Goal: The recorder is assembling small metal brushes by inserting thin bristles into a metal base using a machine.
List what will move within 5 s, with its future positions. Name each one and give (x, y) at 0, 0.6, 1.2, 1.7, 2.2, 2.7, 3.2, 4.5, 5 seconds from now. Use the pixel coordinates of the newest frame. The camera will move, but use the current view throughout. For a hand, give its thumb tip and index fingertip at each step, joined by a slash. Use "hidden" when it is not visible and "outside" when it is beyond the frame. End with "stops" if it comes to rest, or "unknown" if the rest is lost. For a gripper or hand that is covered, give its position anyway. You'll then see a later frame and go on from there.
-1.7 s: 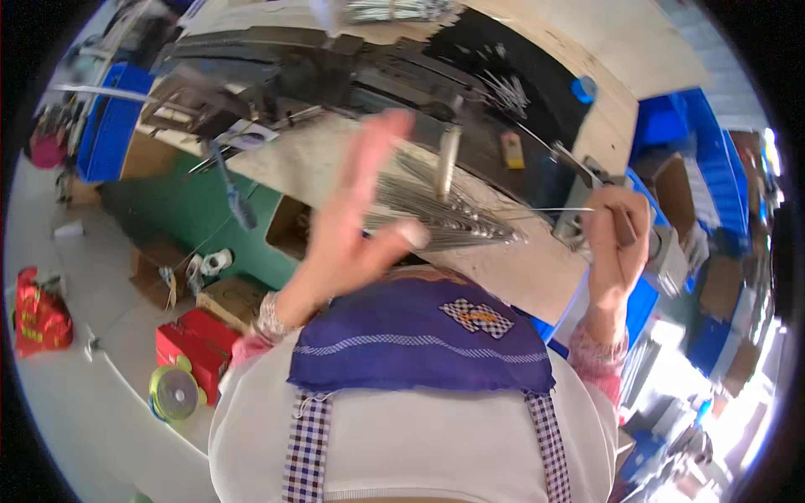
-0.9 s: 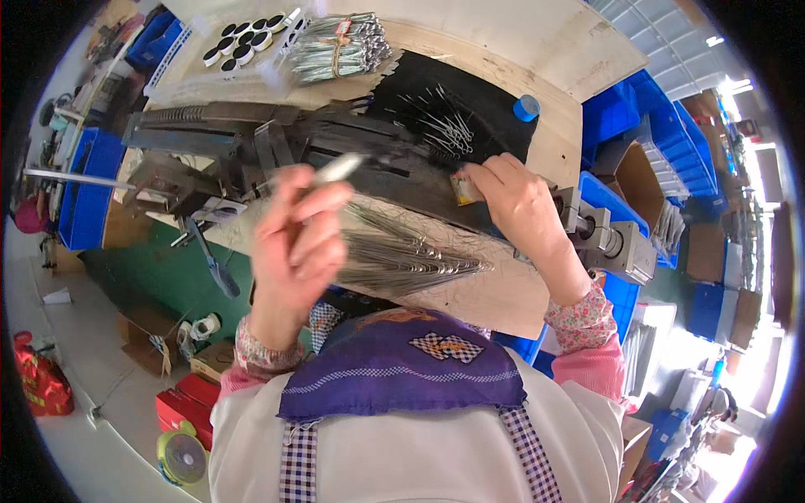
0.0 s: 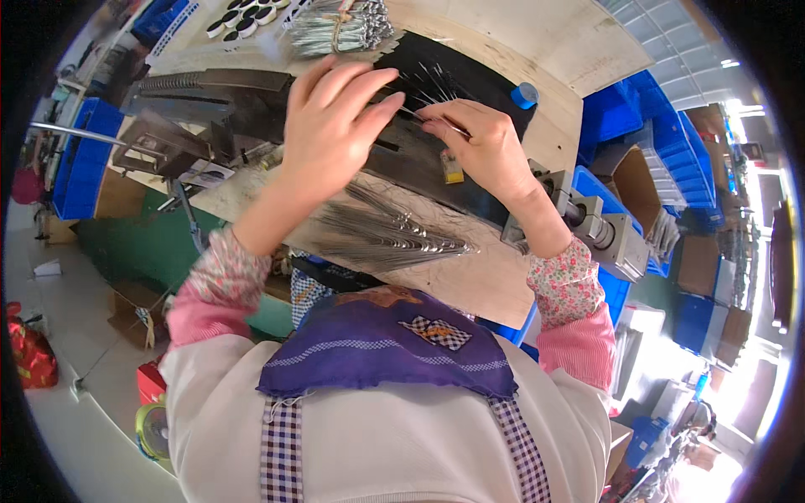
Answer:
silver clamp lever handle: (298, 148) (297, 140) (367, 172) stops
yellow bristle holder: (452, 169) (452, 169) (451, 196) (450, 216) (532, 150) (435, 139) (427, 126) (424, 128) (413, 121)
small flat metal plate: (455, 128) (418, 118) hidden hidden hidden hidden hidden (428, 117) (427, 120)
looped wire brush stem: (413, 114) (401, 116) (425, 127) (446, 138) stops
left hand: (378, 126)/(394, 112) (295, 104)/(322, 121) (344, 183)/(347, 195) (248, 162)/(263, 167) (433, 136)/(441, 154) (421, 136)/(431, 154) (391, 112)/(456, 133) (365, 110)/(433, 124) (358, 110)/(415, 130)
right hand: (431, 129)/(428, 116) (411, 123)/(410, 116) (412, 174)/(419, 156) (456, 200)/(464, 185) (540, 141)/(534, 134) (445, 133)/(437, 127) (474, 113)/(461, 88) (452, 129)/(442, 119) (450, 142)/(451, 129)

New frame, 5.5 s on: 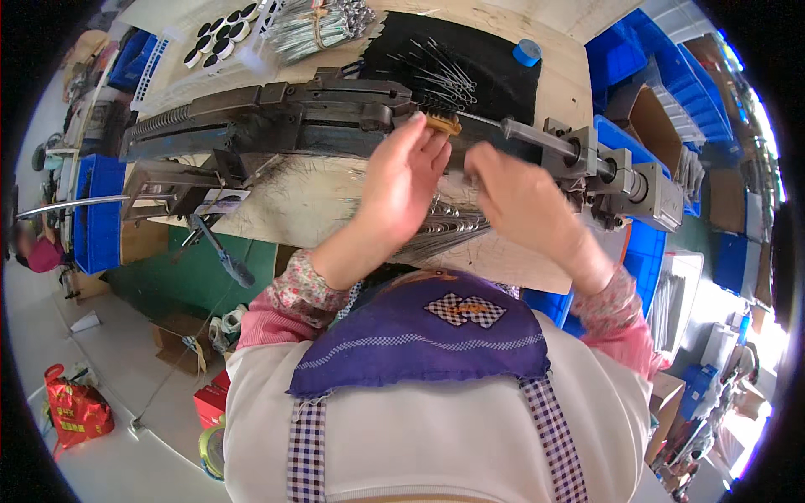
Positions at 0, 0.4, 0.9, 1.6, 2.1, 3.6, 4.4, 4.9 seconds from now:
silver clamp lever handle: (388, 166) (388, 166) (388, 166) (388, 166) (308, 145) hidden (379, 161) (394, 166)
yellow bristle holder: (441, 123) (447, 142) stops
small flat metal plate: hidden hidden hidden hidden (479, 147) (460, 96) (430, 104) hidden
blue-handled dispenser lever: (237, 270) (237, 270) (214, 273) (231, 278) stops
looped wire brush stem: hidden hidden hidden hidden hidden (439, 88) (407, 99) (444, 109)
left hand: (414, 116)/(432, 119) (352, 223)/(360, 184) (221, 263)/(189, 267) (372, 197)/(380, 195) (266, 161)/(282, 155) (416, 108)/(416, 105) (368, 141)/(394, 158) (247, 178)/(271, 183)
right hand: (484, 179)/(474, 162) (446, 207)/(444, 200) (453, 203)/(453, 191) (520, 124)/(514, 110) (499, 138)/(485, 127) (455, 110)/(458, 98) (425, 109)/(425, 102) (452, 140)/(456, 128)

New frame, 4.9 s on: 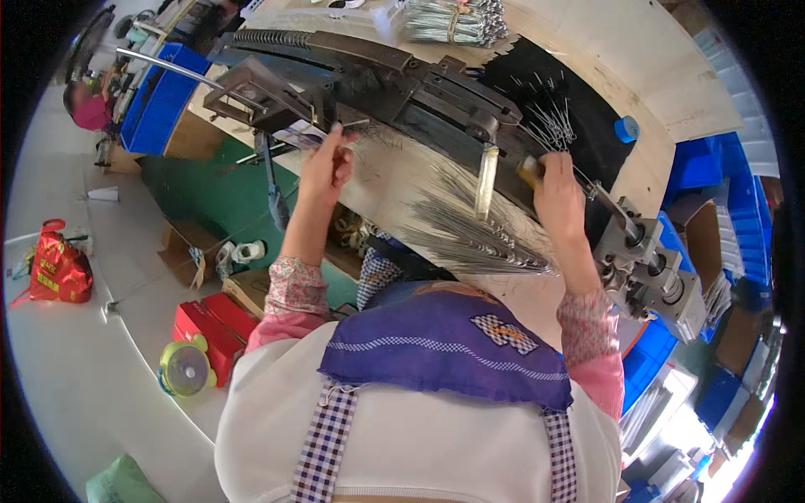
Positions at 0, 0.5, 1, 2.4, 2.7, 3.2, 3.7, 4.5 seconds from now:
yellow bristle holder: (531, 172) (572, 274) (572, 145) (534, 145) (539, 143) (537, 142) (531, 131) (552, 207)
small flat metal plate: hidden hidden hidden (540, 134) (551, 137) (575, 124) hidden hidden
blue-handled dispenser lever: (278, 211) (278, 211) (278, 211) (278, 211) (278, 211) (278, 211) (278, 211) (283, 191)
left hand: (334, 128)/(354, 144) (469, 167)/(476, 192) (538, 147)/(542, 168) (483, 119)/(543, 142) (490, 113)/(551, 142) (474, 113)/(537, 142) (488, 100)/(535, 137) (293, 184)/(248, 161)
right hand: (533, 177)/(541, 169) (577, 259)/(585, 260) (592, 156)/(583, 136) (559, 149)/(555, 137) (570, 152)/(565, 141) (583, 143)/(586, 126) (549, 176)/(561, 162) (562, 244)/(566, 231)

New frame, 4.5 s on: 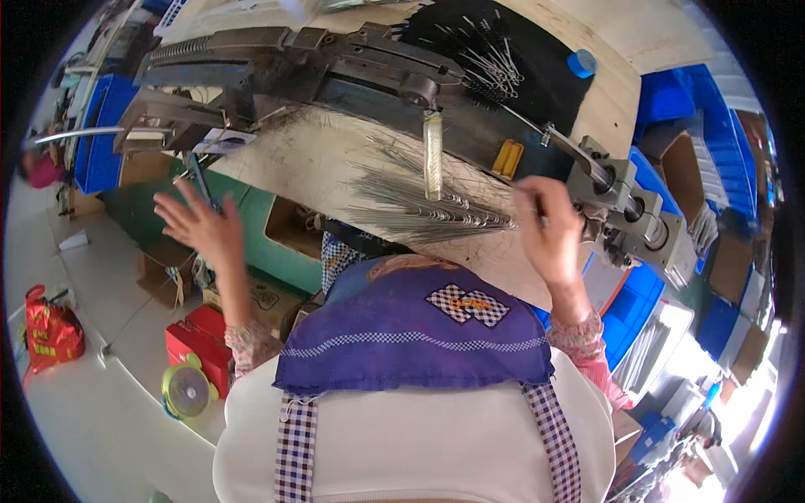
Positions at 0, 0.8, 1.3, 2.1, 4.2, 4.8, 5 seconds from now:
silver clamp lever handle: (433, 155) (433, 155) (356, 103) hidden (406, 131) hidden hidden
yellow bristle holder: (508, 157) (508, 157) (508, 157) (508, 157) (470, 87) stops
small flat metal plate: hidden hidden (498, 124) (499, 100) hidden hidden (457, 108)
blue-handled dispenser lever: (213, 206) (208, 227) stops
looped wire brush stem: (506, 107) (506, 107) (480, 92) hidden hidden hidden hidden
left hand: (226, 192)/(175, 185) (402, 187)/(406, 192) (306, 99)/(312, 101) (448, 85)/(461, 79) (476, 96)/(486, 118) (430, 65)/(501, 90) (413, 67)/(486, 85)
right hand: (521, 197)/(523, 183) (582, 140)/(575, 124) (529, 129)/(515, 106) (504, 104)/(498, 91) (513, 89)/(496, 74) (524, 79)/(515, 57) (507, 113)/(483, 84)

